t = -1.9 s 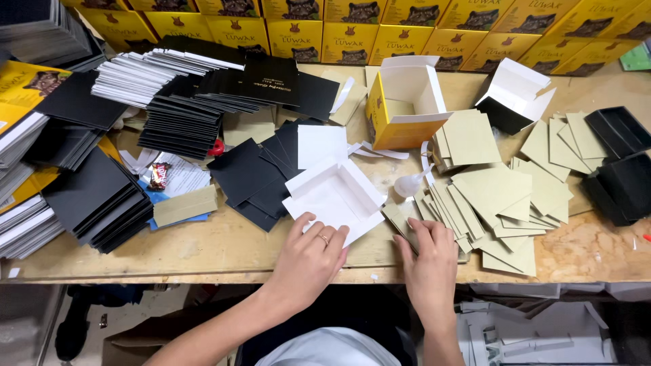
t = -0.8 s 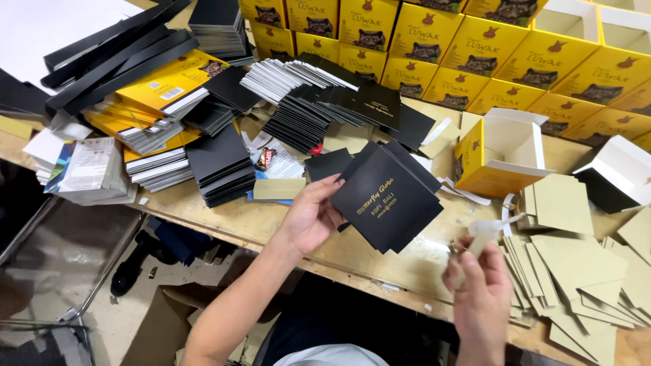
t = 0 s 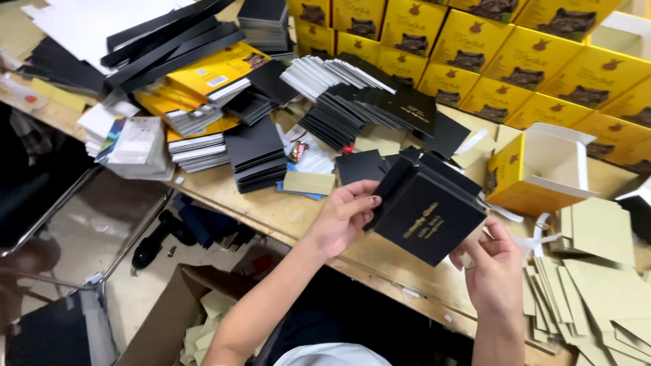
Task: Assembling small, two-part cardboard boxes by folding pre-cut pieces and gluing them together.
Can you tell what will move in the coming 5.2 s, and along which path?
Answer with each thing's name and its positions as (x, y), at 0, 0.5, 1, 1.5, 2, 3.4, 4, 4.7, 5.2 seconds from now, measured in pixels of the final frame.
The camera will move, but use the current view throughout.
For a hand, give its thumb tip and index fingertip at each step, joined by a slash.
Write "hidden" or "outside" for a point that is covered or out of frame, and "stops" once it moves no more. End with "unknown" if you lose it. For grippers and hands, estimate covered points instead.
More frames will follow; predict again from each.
black box blank with white interior: (427, 208) (418, 203) (428, 212) (432, 253) (424, 235) (428, 248) (429, 257) (420, 256) (413, 263)
tan cardboard strip: hidden hidden hidden (521, 271) (408, 286) (419, 302) (419, 302) hidden hidden
tan cardboard strip: hidden hidden hidden (491, 286) (491, 286) (491, 286) (491, 287) (422, 241) (427, 248)
left hand: (378, 200)/(381, 186) (374, 196)/(384, 178) (393, 223)/(399, 187) (403, 295)/(410, 296) (389, 269)/(394, 263) (384, 273)/(381, 285) (378, 276)/(382, 287) (379, 280)/(380, 282) (386, 284)/(384, 288)
right hand: (460, 233)/(470, 221) (433, 228)/(434, 218) (442, 231)/(444, 223) (515, 279)/(530, 259) (432, 296)/(427, 295) (415, 340)/(434, 293) (499, 293)/(501, 287) (432, 261)/(430, 251) (453, 281)/(441, 280)

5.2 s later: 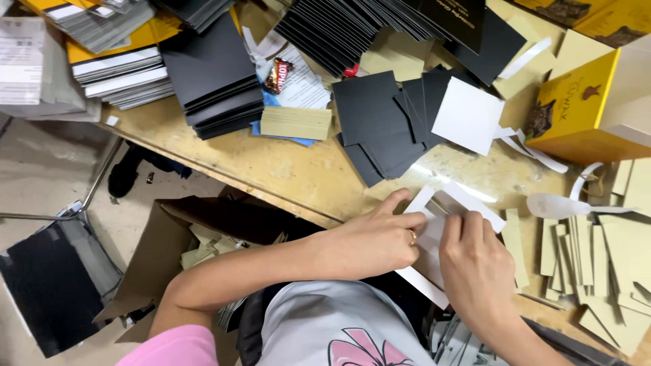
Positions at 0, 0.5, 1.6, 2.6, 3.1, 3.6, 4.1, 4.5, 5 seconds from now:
black box blank with white interior: (435, 239) (440, 243) (461, 248) (445, 265) (445, 265) (455, 239) (446, 232) (446, 227) (444, 228)
tan cardboard strip: (446, 204) (446, 200) (460, 211) (460, 211) (460, 211) (461, 210) (467, 220) stops
tan cardboard strip: hidden hidden hidden (303, 125) (340, 144) (517, 221) (421, 267) hidden hidden
left hand: (395, 250)/(394, 257) (398, 255)/(392, 256) (392, 254)/(434, 252) (313, 139)/(315, 121) (347, 142)/(339, 118) (429, 268)/(440, 261) (408, 228)/(390, 243) (419, 234)/(411, 240) (397, 238)/(405, 242)
right hand: (473, 243)/(460, 244) (479, 226)/(467, 228) (457, 230)/(492, 151) (451, 241)/(472, 181) (384, 176)/(385, 148) (528, 234)/(531, 222) (463, 263)/(455, 274) (455, 264)/(446, 271) (444, 267)/(421, 264)

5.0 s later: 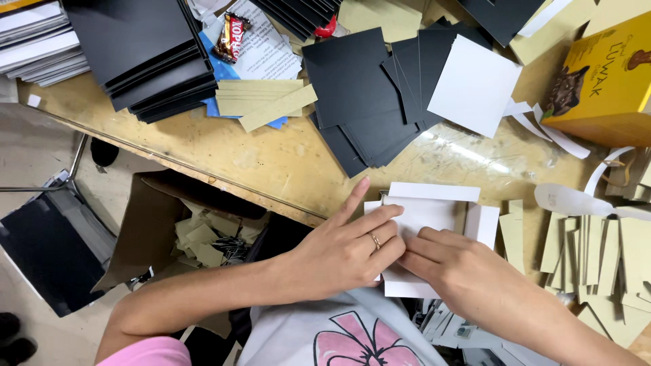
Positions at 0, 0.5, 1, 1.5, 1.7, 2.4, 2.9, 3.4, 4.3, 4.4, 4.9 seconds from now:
black box blank with white interior: (429, 228) (434, 227) (422, 216) (422, 211) (423, 210) (421, 214) (420, 215) (421, 221) (423, 223) (424, 224) (431, 211)
left hand: (374, 241)/(383, 246) (385, 233)/(383, 244) (385, 237)/(391, 240) (386, 236)/(398, 240) (387, 236)/(397, 239) (384, 232)/(397, 235) (379, 236)/(388, 239) (379, 244)/(381, 250) (376, 254)/(374, 254) (378, 254)/(373, 256) (291, 140)/(278, 126)
right hand: (427, 270)/(401, 266) (430, 282)/(391, 273) (449, 271)/(445, 243) (456, 264)/(453, 260) (454, 265)/(444, 250) (456, 258)/(434, 244) (462, 252)/(427, 243) (442, 243)/(441, 259) (453, 256)/(444, 261) (449, 254)/(443, 254) (476, 229)/(488, 196)

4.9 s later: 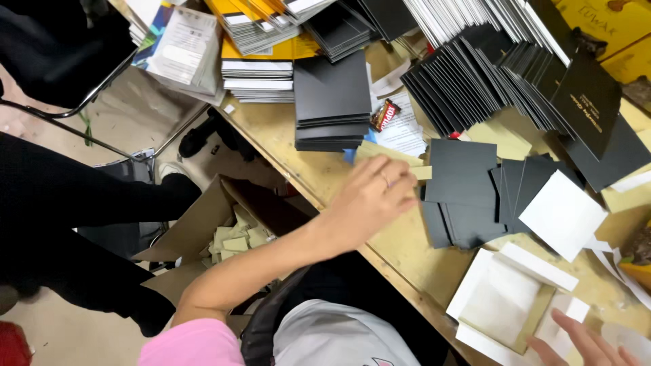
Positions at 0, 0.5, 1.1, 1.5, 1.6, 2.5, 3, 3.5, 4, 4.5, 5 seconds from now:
black box blank with white interior: (511, 303) (511, 303) (518, 301) (518, 312) (516, 312) (546, 333) (537, 318) (539, 317) (535, 319) (541, 321) (528, 328)
tan cardboard strip: hidden hidden hidden hidden hidden (543, 359) (559, 324) stops
tan cardboard strip: (533, 318) (533, 318) (533, 318) (558, 315) hidden hidden hidden hidden hidden hidden hidden
tan cardboard strip: (496, 330) (496, 330) (496, 330) (513, 346) (506, 344) (573, 305) hidden hidden hidden hidden hidden
tan cardboard strip: (412, 174) (432, 183) outside (555, 348) (534, 337) (582, 362) (513, 334) hidden hidden hidden (502, 354)
left hand: (416, 201)/(412, 187) (413, 188)/(412, 193) (548, 276)/(566, 248) outside/(475, 286) outside/(468, 316) (504, 311)/(473, 310) (499, 306)/(475, 308) (511, 298)/(496, 308) (513, 306)/(502, 313) (515, 305)/(505, 313) (502, 311)/(482, 319)

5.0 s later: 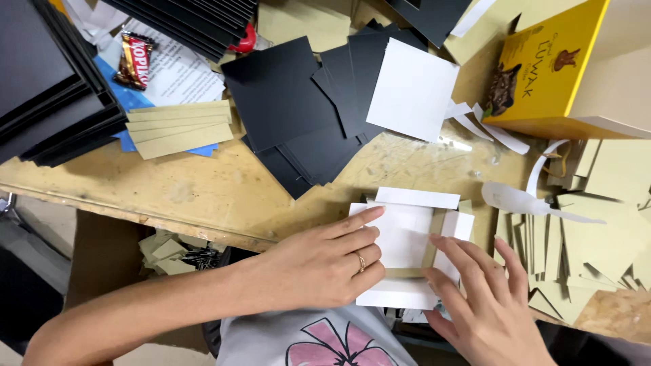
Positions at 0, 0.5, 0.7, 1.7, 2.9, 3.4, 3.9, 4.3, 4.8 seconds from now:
black box blank with white interior: (409, 246) (406, 246) (405, 246) (402, 245) (399, 244) (397, 244) (389, 260) stops
tan cardboard strip: (434, 234) (434, 234) (434, 234) (434, 234) (434, 234) (425, 240) (421, 256) stops
tan cardboard strip: (405, 273) (405, 273) (405, 273) (405, 273) (386, 268) hidden hidden hidden hidden
small stack of tan cardboard strips: (180, 128) (180, 128) (180, 128) (180, 128) (180, 128) (180, 128) (166, 134) (184, 158) (179, 182)
Kopiko candy packet: (135, 61) (135, 61) (135, 61) (135, 61) (135, 61) (135, 61) (135, 61) (142, 87) (208, 101)
left hand: (372, 251)/(360, 266) (371, 255)/(357, 267) (371, 257)/(356, 267) (360, 272)/(358, 283) (360, 268)/(365, 275) (345, 269)/(351, 275) (235, 174)/(205, 136) (156, 184)/(156, 165) (135, 199)/(152, 188)
right hand: (432, 304)/(434, 276) (425, 266)/(424, 266) (425, 266)/(423, 266) (422, 267)/(419, 260) (416, 286)/(415, 282) (411, 285)/(399, 266) (384, 280)/(385, 239) (184, 121)/(160, 91) (225, 106)/(222, 97)

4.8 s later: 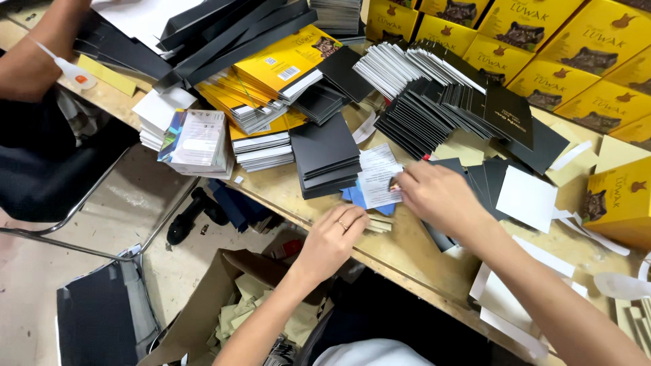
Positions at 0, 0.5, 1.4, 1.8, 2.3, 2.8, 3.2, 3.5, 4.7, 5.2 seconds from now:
small stack of tan cardboard strips: (374, 223) (369, 224) (342, 223) (372, 203) (366, 201) stops
Kopiko candy packet: (397, 184) (457, 169) stops
white and blue paper slips: (376, 183) (386, 183) (382, 169) (473, 163) (610, 284) outside outside (473, 306) (457, 247) (524, 238)
left hand: (362, 222)/(368, 219) (359, 223)/(365, 222) (335, 226)/(338, 224) (361, 213)/(367, 196) (525, 289)/(496, 199) outside/(553, 273) (497, 336)/(512, 245) (458, 286)/(423, 203) (391, 234)/(404, 216) (412, 258)/(398, 222)
right hand: (406, 188)/(406, 183) (376, 208)/(370, 184) (364, 201)/(378, 183) (465, 176)/(461, 167) (538, 279)/(533, 267) (532, 316)/(556, 293) (489, 315)/(481, 279) (415, 298)/(421, 261) (437, 257)/(442, 230) (473, 265)/(457, 245)

